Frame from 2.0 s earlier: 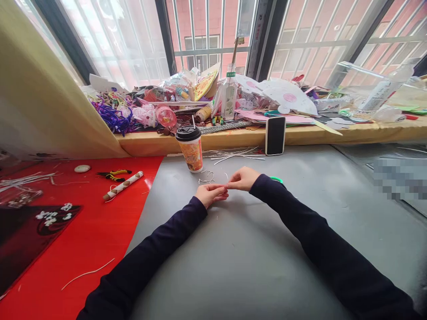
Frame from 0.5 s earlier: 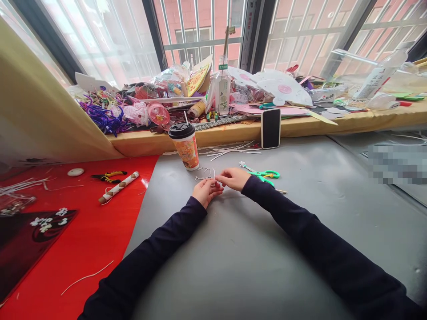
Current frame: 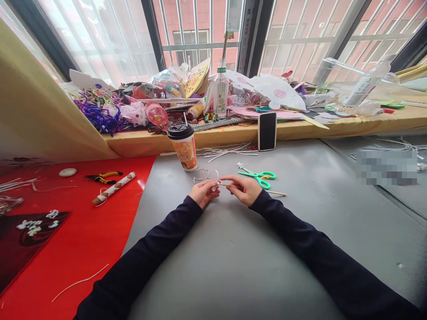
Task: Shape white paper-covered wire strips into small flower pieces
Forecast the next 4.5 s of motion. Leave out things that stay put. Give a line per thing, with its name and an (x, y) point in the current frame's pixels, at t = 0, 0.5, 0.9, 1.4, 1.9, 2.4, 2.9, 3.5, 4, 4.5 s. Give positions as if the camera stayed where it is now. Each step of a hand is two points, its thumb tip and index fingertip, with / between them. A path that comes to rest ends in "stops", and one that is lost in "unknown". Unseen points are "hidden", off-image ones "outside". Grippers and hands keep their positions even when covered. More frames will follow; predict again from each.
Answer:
thin wooden stick: (254, 188) (253, 188) (258, 187) (256, 186) (254, 188) (256, 189) (268, 188) (254, 190) (261, 188) (261, 186)
right hand: (230, 187)/(222, 180) (231, 186)/(221, 182) (236, 188)/(221, 182) (234, 188)/(222, 182) (232, 190)/(221, 183) (234, 187)/(222, 181) (234, 187)/(220, 183) (234, 189)/(222, 184) (239, 188)/(222, 184) (235, 186)/(225, 181)

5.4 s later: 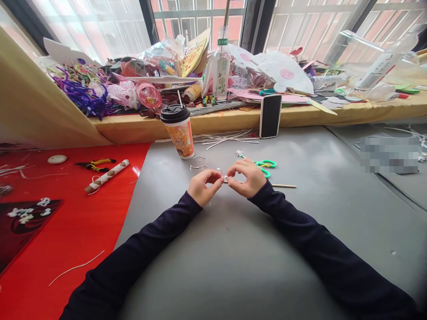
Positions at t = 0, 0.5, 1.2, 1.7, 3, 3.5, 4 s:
white paper-covered wire flower piece: (224, 179) (222, 176) (223, 178) (220, 177) stops
left hand: (225, 182)/(224, 179) (222, 177)/(221, 177) (224, 178)/(222, 178) (222, 176)/(223, 178) stops
right hand: (229, 178)/(230, 179) (227, 178)/(223, 174) (227, 177)/(224, 177) (229, 176)/(221, 172) (225, 175)/(225, 176) (222, 174)/(220, 173) (222, 175)/(222, 174)

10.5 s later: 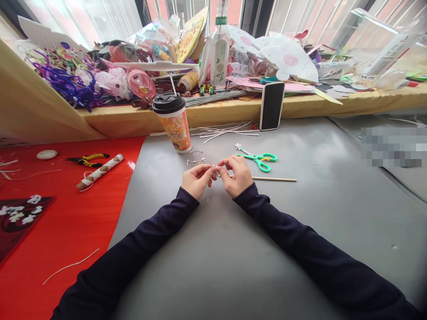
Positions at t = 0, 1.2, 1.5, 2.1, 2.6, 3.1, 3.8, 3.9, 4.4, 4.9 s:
left hand: (216, 169)/(216, 169) (219, 172)/(221, 174) (219, 173)/(220, 175) (219, 172)/(221, 176) (220, 175)/(221, 177) (220, 176)/(221, 174) (221, 177)/(221, 174) (221, 176)/(219, 173) (215, 170)/(213, 168) (213, 166)/(214, 167)
right hand: (220, 167)/(218, 169) (223, 173)/(218, 172) (222, 174)/(220, 173) (224, 174)/(218, 172) (222, 180)/(220, 176) (223, 173)/(223, 173) (224, 175)/(224, 177) (224, 174)/(224, 176) (219, 170)/(219, 172) (221, 171)/(216, 167)

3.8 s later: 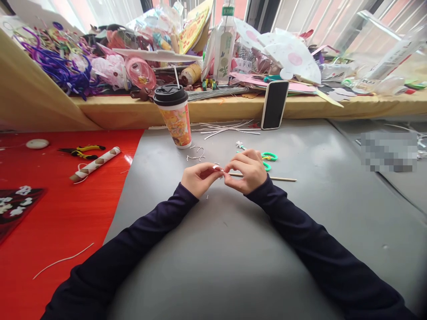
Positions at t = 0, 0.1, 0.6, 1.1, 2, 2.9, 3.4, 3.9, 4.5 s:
white paper-covered wire flower piece: (220, 170) (220, 169) (218, 167) (218, 169) (218, 168) (230, 179) (227, 173) (222, 169) (223, 172)
left hand: (224, 174)/(223, 171) (224, 172)/(222, 170) (218, 167)/(216, 165) (216, 163)/(216, 164) (220, 169)/(221, 167) (227, 177)/(230, 176) (228, 178)/(227, 180) (224, 170)/(220, 171) (225, 178)/(223, 176)
right hand: (226, 172)/(226, 174) (226, 171)/(226, 173) (222, 167)/(221, 169) (224, 167)/(218, 163) (222, 172)/(220, 168) (233, 161)/(231, 161) stops

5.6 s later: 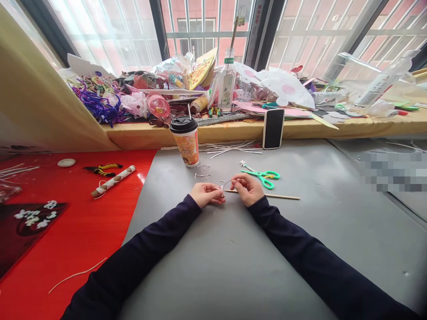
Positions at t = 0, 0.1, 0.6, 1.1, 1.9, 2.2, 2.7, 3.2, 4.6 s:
white paper-covered wire flower piece: (222, 188) (222, 188) (222, 200) (216, 199) (217, 197) (219, 198) (220, 200) (220, 200) (224, 203)
left hand: (225, 192)/(222, 193) (226, 192)/(222, 192) (225, 188)/(226, 187) (222, 188)/(221, 184) (223, 188)/(221, 184) (224, 188)/(221, 185) (226, 189)/(219, 185) (225, 188)/(219, 183) (227, 191)/(226, 192)
right hand: (233, 182)/(232, 181) (233, 182)/(233, 181) (226, 190)/(224, 190) (240, 191)/(241, 191) (241, 195)/(225, 185) (242, 196)/(225, 185) (233, 193)/(223, 186) (238, 193)/(224, 186) (234, 192)/(226, 188)

